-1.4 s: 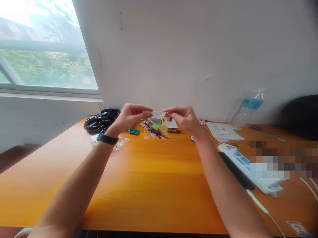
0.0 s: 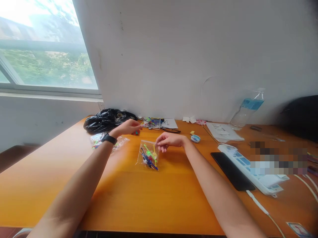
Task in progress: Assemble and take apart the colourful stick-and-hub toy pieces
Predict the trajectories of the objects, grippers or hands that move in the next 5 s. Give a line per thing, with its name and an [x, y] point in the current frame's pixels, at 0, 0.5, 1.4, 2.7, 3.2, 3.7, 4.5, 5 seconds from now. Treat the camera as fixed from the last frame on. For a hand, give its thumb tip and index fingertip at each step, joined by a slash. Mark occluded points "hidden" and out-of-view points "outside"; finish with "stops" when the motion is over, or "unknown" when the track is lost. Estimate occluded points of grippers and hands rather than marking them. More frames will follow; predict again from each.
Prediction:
clear zip bag of colourful toy pieces: [149, 155] [144, 122] stops
clear plastic zip bag: hidden hidden [111, 144] [111, 144] [111, 144] [111, 144] [134, 149] [158, 153]
left hand: [145, 130]/[141, 133] [138, 115]/[136, 115] [161, 154]/[162, 142] unknown
right hand: [157, 146]/[156, 147] [156, 131]/[155, 130] [154, 160]/[151, 144] [213, 218]/[215, 187] unknown

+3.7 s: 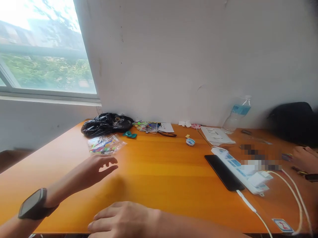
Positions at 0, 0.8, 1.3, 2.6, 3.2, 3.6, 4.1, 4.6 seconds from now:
clear plastic zip bag: [108, 145] [132, 152] [155, 155] [149, 136] [152, 141] [155, 129] hidden hidden
left hand: [116, 165]/[117, 164] [138, 156]/[135, 144] [149, 151]/[147, 144] [140, 135]/[137, 129] [139, 137]/[138, 140] [141, 141]/[141, 148] [142, 145]/[142, 148] [141, 145]/[141, 148]
right hand: outside [149, 160]/[150, 147] [163, 152]/[164, 142] [157, 153]/[160, 141] [164, 142]/[161, 142] [162, 125]/[161, 122] [152, 133]/[149, 125] [148, 130]/[143, 130]

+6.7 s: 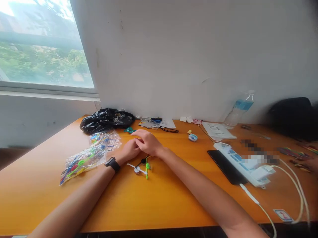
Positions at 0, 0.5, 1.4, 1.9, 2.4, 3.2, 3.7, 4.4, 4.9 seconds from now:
red stick toy piece: hidden hidden [139, 134] [137, 137] [142, 141] [152, 153] stops
black stick toy piece: [144, 161] [144, 161] [144, 161] [144, 161] [144, 161] [146, 140] [145, 134] [148, 145] hidden
yellow stick toy piece: hidden [163, 158] [169, 151] stops
left hand: [145, 144]/[145, 144] [151, 148]/[151, 150] [143, 137]/[142, 132] [140, 140]/[142, 136] [140, 143]/[140, 143] [138, 132]/[140, 132] [141, 137]/[142, 135] [139, 152]/[136, 152] [133, 148]/[139, 146]
right hand: [135, 141]/[129, 139] [165, 157]/[160, 158] [141, 135]/[142, 134] [139, 137]/[139, 136] [141, 144]/[143, 143] [139, 143]/[142, 142] [142, 135]/[141, 135] [149, 151]/[147, 146] [147, 152]/[145, 146]

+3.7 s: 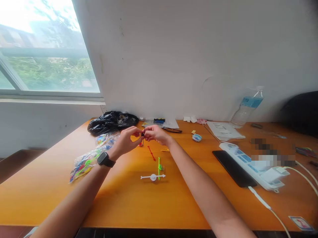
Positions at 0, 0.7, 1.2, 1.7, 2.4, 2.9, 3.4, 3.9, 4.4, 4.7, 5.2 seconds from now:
black stick toy piece: [143, 134] [150, 145] hidden hidden hidden hidden [149, 142] stops
white stick toy piece: [153, 177] [153, 177] [153, 177] [145, 168] [142, 137] [141, 138] [151, 147] [153, 145] stops
green stick toy piece: [160, 168] [160, 168] [160, 168] [160, 168] [160, 168] [160, 168] [160, 168] [160, 168] [160, 168] [156, 166] [149, 128]
left hand: [143, 137]/[143, 135] [142, 152]/[139, 153] [136, 149]/[142, 147] [138, 139]/[141, 137] [143, 142]/[142, 142] [141, 144]/[141, 145] [141, 155]/[140, 154] [139, 152]/[138, 149] [145, 147]/[146, 139] [143, 146]/[143, 134] [148, 139]/[150, 131]
right hand: [144, 136]/[143, 135] [152, 152]/[150, 146] [150, 152]/[148, 147] [144, 176]/[145, 168] [140, 141]/[142, 140] [137, 143]/[141, 142] [150, 145]/[151, 142] [149, 149]/[147, 143] [157, 159]/[152, 155] [163, 168]/[158, 162] [148, 136]/[147, 135]

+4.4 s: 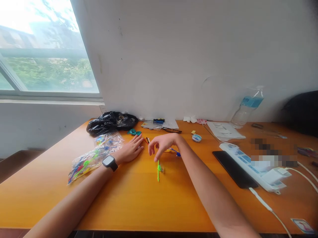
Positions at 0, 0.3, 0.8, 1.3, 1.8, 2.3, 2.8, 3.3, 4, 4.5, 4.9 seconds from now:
green stick toy piece: [159, 169] [155, 166] [148, 128] [146, 131] [145, 133] [151, 135] [150, 139] stops
yellow stick toy piece: [169, 151] [169, 151] [169, 151] [169, 151] [169, 151] [168, 151] [167, 152] [166, 153] [156, 135] [143, 131] [144, 134]
left hand: [144, 147]/[146, 139] [142, 146]/[142, 134] [147, 139]/[149, 131] [145, 135]/[146, 130] [144, 138]/[145, 136] [146, 140]/[146, 138] [145, 141]/[147, 140] [145, 140]/[146, 137] [140, 133]/[141, 127] [144, 134]/[144, 133] [146, 139]/[147, 137]
right hand: [156, 160]/[152, 155] [162, 169]/[158, 162] [147, 136]/[147, 135] [146, 132]/[144, 131] [145, 137]/[144, 137] [150, 139]/[152, 139] [149, 142]/[149, 141] [169, 153]/[167, 150] [159, 139]/[157, 136] [143, 132]/[144, 133] [145, 138]/[145, 137]

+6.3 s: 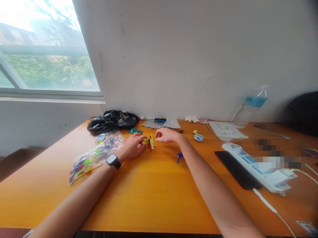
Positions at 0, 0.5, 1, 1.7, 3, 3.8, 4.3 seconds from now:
blue stick toy piece: [180, 156] [165, 150] [143, 153] [138, 160] [144, 134] [151, 134] [150, 139]
left hand: [144, 144]/[148, 142] [145, 139]/[148, 138] [146, 140]/[150, 140] [142, 134]/[144, 134] [147, 137]/[146, 134] [149, 143]/[147, 142] [146, 150]/[147, 147]
right hand: [158, 143]/[157, 139] [168, 152]/[168, 149] [154, 139]/[153, 140] [143, 162]/[138, 158] [146, 136]/[146, 133] [150, 138]/[151, 137] [151, 139]/[150, 136]

